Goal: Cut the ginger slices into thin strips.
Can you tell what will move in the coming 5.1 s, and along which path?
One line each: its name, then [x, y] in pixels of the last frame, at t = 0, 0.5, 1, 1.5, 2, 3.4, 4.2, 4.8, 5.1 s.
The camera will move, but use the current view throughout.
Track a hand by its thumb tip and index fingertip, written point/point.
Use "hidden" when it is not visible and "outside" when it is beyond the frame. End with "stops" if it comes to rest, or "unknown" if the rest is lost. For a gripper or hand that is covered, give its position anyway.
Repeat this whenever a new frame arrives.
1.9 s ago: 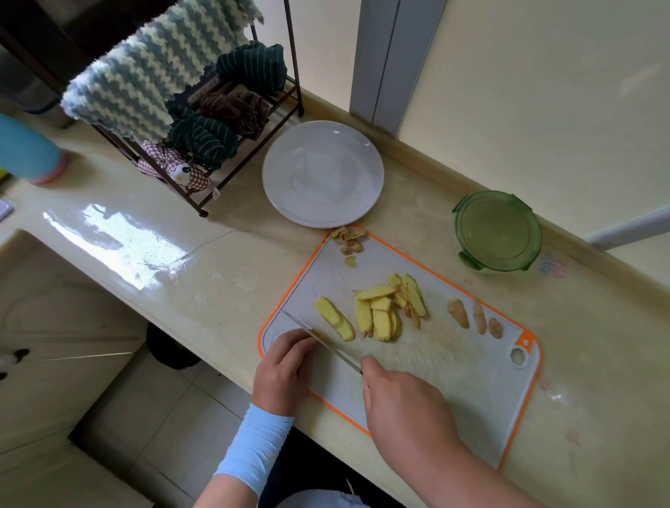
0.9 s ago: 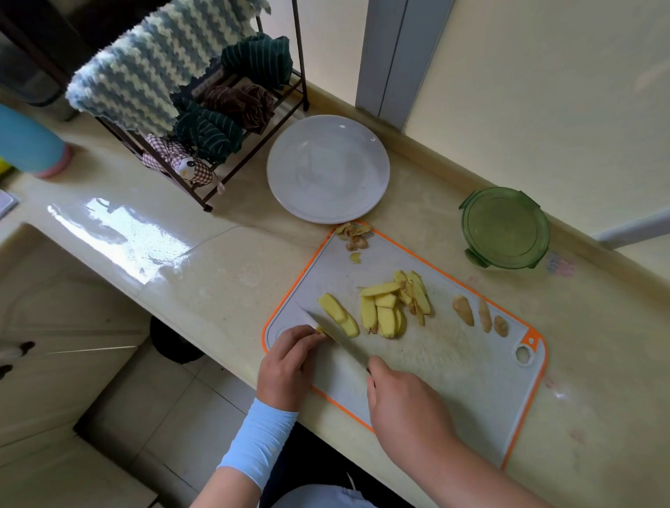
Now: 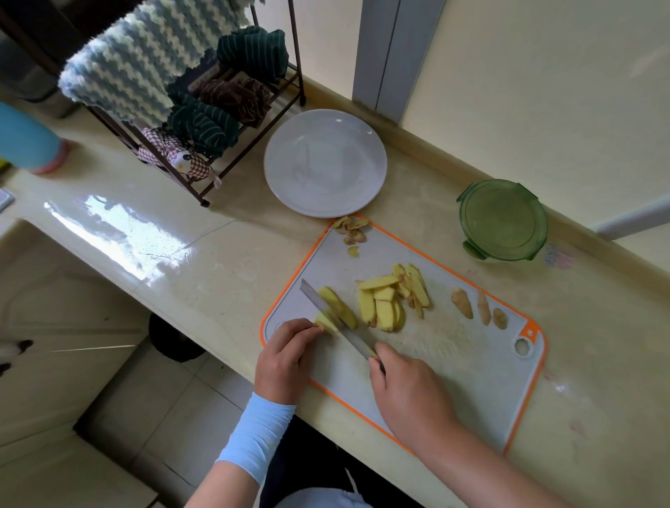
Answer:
kitchen knife with black handle: [347, 332] [344, 347] [344, 347] [343, 343] [339, 340] [352, 332] [357, 335] [351, 329] [379, 301]
left hand: [306, 333]/[317, 326] [302, 332]/[312, 325] [303, 331]/[311, 327] [306, 331]/[313, 328] [304, 331]/[312, 327] [314, 328]/[308, 314] [306, 326]/[307, 325] [300, 337]/[299, 335] [301, 335]/[296, 334]
right hand: [372, 357]/[377, 365] [378, 392]/[386, 392] [379, 390]/[387, 392] [374, 366]/[379, 381] [365, 364]/[373, 380] [377, 356]/[392, 370] [382, 356]/[394, 371] [375, 351]/[384, 373] [400, 330]/[412, 357]

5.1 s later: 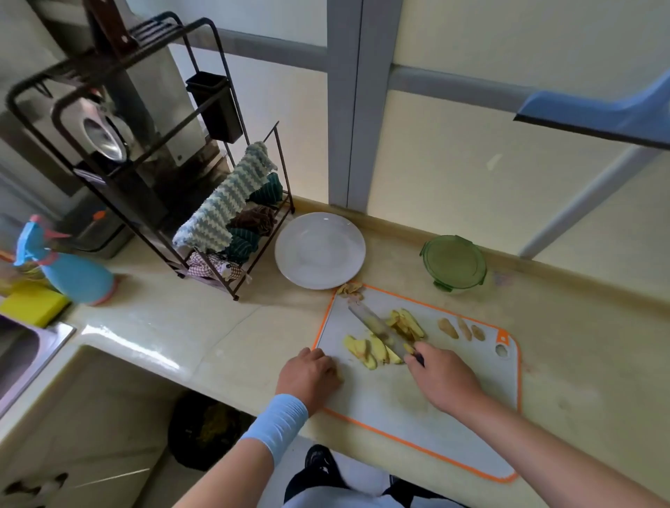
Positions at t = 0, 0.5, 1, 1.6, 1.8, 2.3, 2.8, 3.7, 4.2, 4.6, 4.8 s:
kitchen knife with black handle: [388, 335] [376, 354] [365, 378] [358, 378] [361, 383] [361, 384] [344, 370] [358, 378] [365, 385] stops
left hand: [336, 382]/[330, 384] [338, 391]/[328, 386] [341, 381]/[345, 381] [341, 381]/[347, 378] [339, 380]/[346, 379] stops
right hand: [409, 353]/[423, 370] [396, 370]/[412, 385] [388, 390]/[379, 377] [388, 401]/[374, 384] [392, 405]/[379, 383] [397, 409]/[382, 386] [377, 390]/[367, 383] [384, 392]/[384, 398] [395, 407]/[391, 405] [383, 394]/[384, 399] [387, 400]/[390, 406]

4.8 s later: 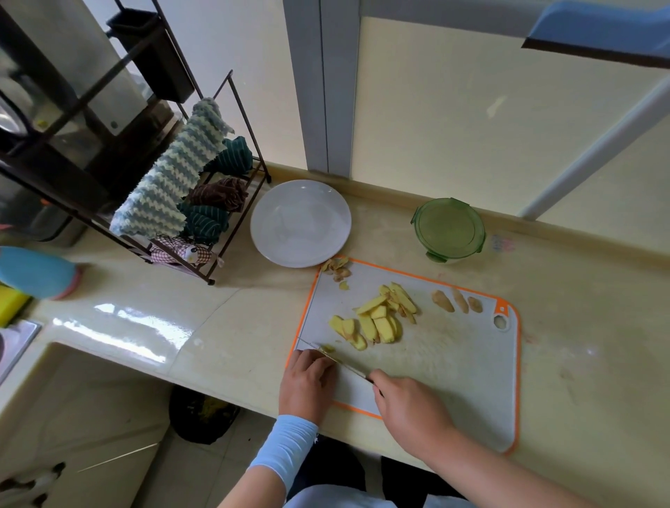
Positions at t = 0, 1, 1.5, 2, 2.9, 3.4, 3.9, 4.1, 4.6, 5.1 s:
kitchen knife with black handle: [349, 368] [356, 369] [342, 355] [362, 367] [398, 357] [399, 322] [380, 329] [368, 338] [354, 347] [360, 346]
left hand: [328, 365]/[331, 365] [329, 371]/[331, 367] [325, 372]/[328, 368] [309, 340]/[320, 333] [297, 328]/[309, 319] [373, 380]/[380, 370] [335, 337]/[338, 333] [319, 338]/[322, 332] [326, 347]/[329, 347] [330, 352]/[330, 351]
right hand: [377, 386]/[380, 391] [383, 389]/[393, 398] [365, 367]/[377, 379] [395, 396]/[381, 370] [431, 374]/[430, 369] [427, 351]/[436, 358] [406, 356]/[413, 362] [393, 363]/[401, 367] [372, 363]/[381, 366] [376, 363]/[387, 367]

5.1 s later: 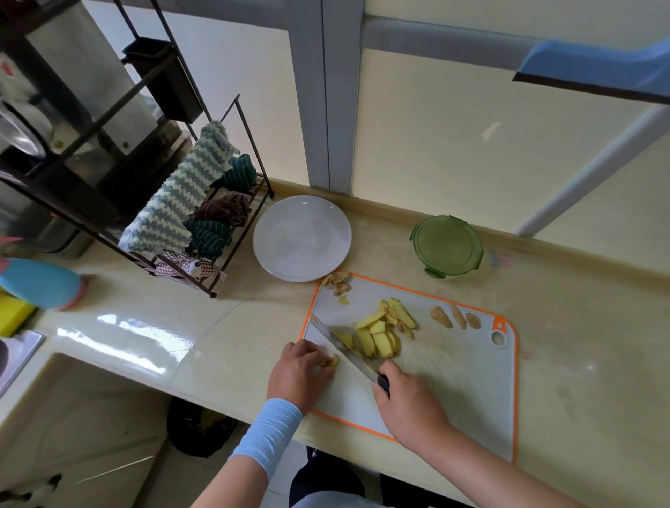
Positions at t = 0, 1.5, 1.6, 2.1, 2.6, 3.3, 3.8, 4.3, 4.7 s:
kitchen knife with black handle: [358, 361] [341, 366] [345, 370] [335, 363] [336, 362] [342, 368] [347, 368] [352, 365] [340, 366]
right hand: [375, 379]/[385, 383] [370, 402]/[361, 377] [377, 409]/[367, 384] [372, 416]/[361, 388] [372, 392]/[358, 372] [378, 394]/[366, 380] [379, 393]/[370, 386] [379, 392]/[379, 395] [370, 388]/[369, 388]

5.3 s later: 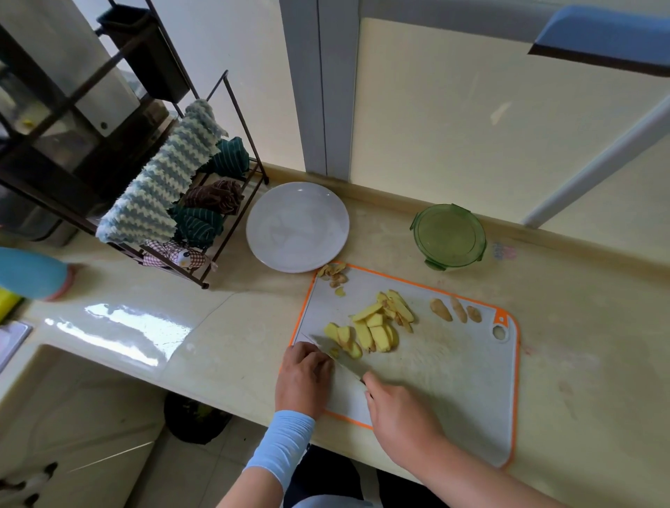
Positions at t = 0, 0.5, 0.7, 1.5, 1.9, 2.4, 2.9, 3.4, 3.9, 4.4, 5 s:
kitchen knife with black handle: [348, 363] [352, 342] [364, 336] [348, 343] [355, 348] [361, 354] [355, 355] [375, 361] [348, 401] [408, 413] [417, 413]
small ginger piece: [335, 353] [325, 359] [325, 359] [325, 359] [325, 359] [324, 363] [323, 368] hidden hidden hidden hidden
small stack of ginger slices: [341, 337] [341, 337] [341, 337] [341, 337] [341, 337] [341, 337] [334, 337] [349, 363] [357, 370] [357, 370] [354, 356]
left hand: [325, 371]/[326, 365] [314, 350]/[318, 344] [341, 368]/[342, 356] [325, 351]/[323, 344] [298, 344]/[312, 336] [307, 366]/[324, 362] [297, 359]/[324, 330] [321, 388]/[331, 369] [270, 373]/[282, 353] [320, 352]/[340, 344] [331, 349]/[336, 338]
right hand: [369, 390]/[369, 393] [371, 367]/[381, 375] [382, 360]/[396, 372] [367, 366]/[367, 375] [372, 368]/[384, 384] [376, 383]/[382, 394] [373, 382]/[384, 401] [393, 387]/[408, 407] [375, 425]/[391, 440] [435, 440]/[444, 454] [446, 441]/[449, 443]

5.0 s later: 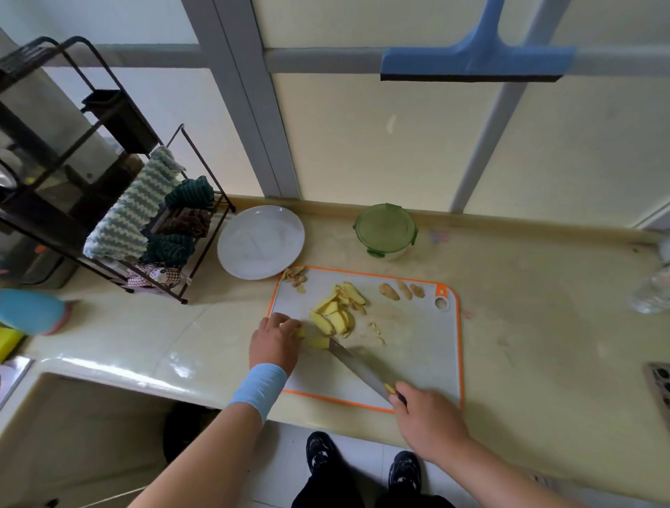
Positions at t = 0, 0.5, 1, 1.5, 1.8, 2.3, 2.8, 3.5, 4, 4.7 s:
kitchen knife with black handle: [368, 375] [387, 362] [410, 344] [404, 337] [407, 334] [420, 320] [404, 323] [418, 307] [411, 315] [444, 267]
small stack of ginger slices: [313, 337] [298, 336] [285, 336] stops
large pile of ginger slices: [338, 308] [341, 304] [329, 299] [330, 296] [327, 293] [326, 295] stops
left hand: [294, 336]/[299, 327] [328, 328]/[341, 312] [345, 334]/[358, 320] [332, 333]/[344, 316] [336, 330]/[350, 316] [353, 307]/[363, 295] [349, 313]/[360, 289] [339, 307]/[347, 295] [345, 300]/[359, 283] [413, 285]/[421, 277]
right hand: [393, 393]/[399, 397] [413, 380]/[422, 389] [432, 365]/[437, 378] [426, 359]/[432, 369] [427, 356]/[433, 366] [436, 345]/[442, 355] [420, 344]/[425, 355] [441, 318]/[446, 321] [440, 319]/[438, 315] [466, 284]/[479, 295]

